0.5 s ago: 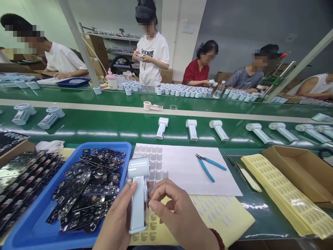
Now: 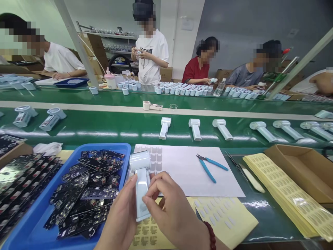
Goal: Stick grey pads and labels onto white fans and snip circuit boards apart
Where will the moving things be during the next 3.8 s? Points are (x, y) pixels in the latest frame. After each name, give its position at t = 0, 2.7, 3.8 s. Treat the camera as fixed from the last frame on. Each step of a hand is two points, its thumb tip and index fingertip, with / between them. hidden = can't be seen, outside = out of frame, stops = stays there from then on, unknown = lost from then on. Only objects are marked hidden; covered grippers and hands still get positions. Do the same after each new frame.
white handheld fan: (142, 185) (134, 126) (134, 126)
white handheld fan: (53, 119) (136, 183) (135, 192)
grey adhesive pad: hidden (150, 215) (141, 207)
left hand: (139, 173)/(144, 169) (142, 170)/(146, 169) (144, 173)/(141, 178)
right hand: (147, 201)/(147, 205) (157, 207)/(161, 185) (143, 203)/(151, 184)

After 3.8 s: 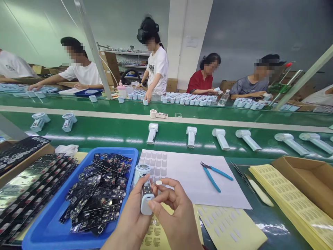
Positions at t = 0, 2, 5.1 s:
white handheld fan: (145, 189) (151, 187) (156, 133)
white handheld fan: (69, 122) (69, 122) (144, 175)
left hand: (150, 176)/(148, 180) (149, 180)/(149, 175) (148, 175)/(149, 172)
right hand: (150, 202)/(157, 185) (155, 207)/(153, 210) (157, 202)/(163, 182)

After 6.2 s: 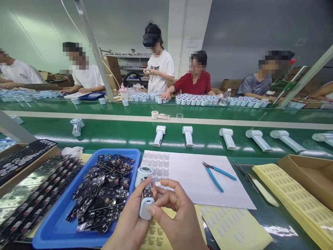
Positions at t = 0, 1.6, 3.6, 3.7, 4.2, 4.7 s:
white handheld fan: (145, 192) (151, 190) (139, 133) stops
white handheld fan: (77, 126) (77, 126) (97, 125) (99, 119) (131, 160) (143, 184)
grey adhesive pad: hidden hidden hidden hidden (152, 180) (145, 200)
right hand: (149, 207)/(156, 186) (154, 209)/(155, 213) (170, 159)/(167, 151) (169, 158)/(167, 152) (156, 172)/(162, 157) (150, 200)/(157, 177)

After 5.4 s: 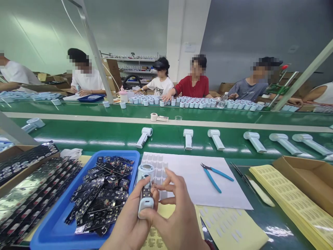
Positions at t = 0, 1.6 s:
white handheld fan: (146, 190) (151, 184)
right hand: (149, 208)/(162, 173) (157, 204)/(156, 206)

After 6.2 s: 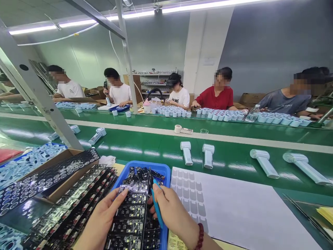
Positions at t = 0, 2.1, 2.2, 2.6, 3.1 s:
blue-handled cutters: (156, 201) (149, 216) (150, 216) (151, 220) (149, 216)
left hand: (131, 190)/(130, 187) (127, 191)/(127, 186) (123, 191)/(129, 187) (130, 190)/(126, 188) unknown
right hand: (152, 179)/(151, 203) (150, 197)/(147, 218) (151, 191)/(147, 214) (148, 201)/(145, 225) (155, 196)/(149, 220)

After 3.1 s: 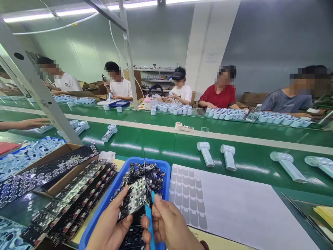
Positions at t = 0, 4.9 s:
blue-handled cutters: (149, 212) (160, 200)
right hand: (156, 192)/(149, 215) (163, 186)/(159, 208)

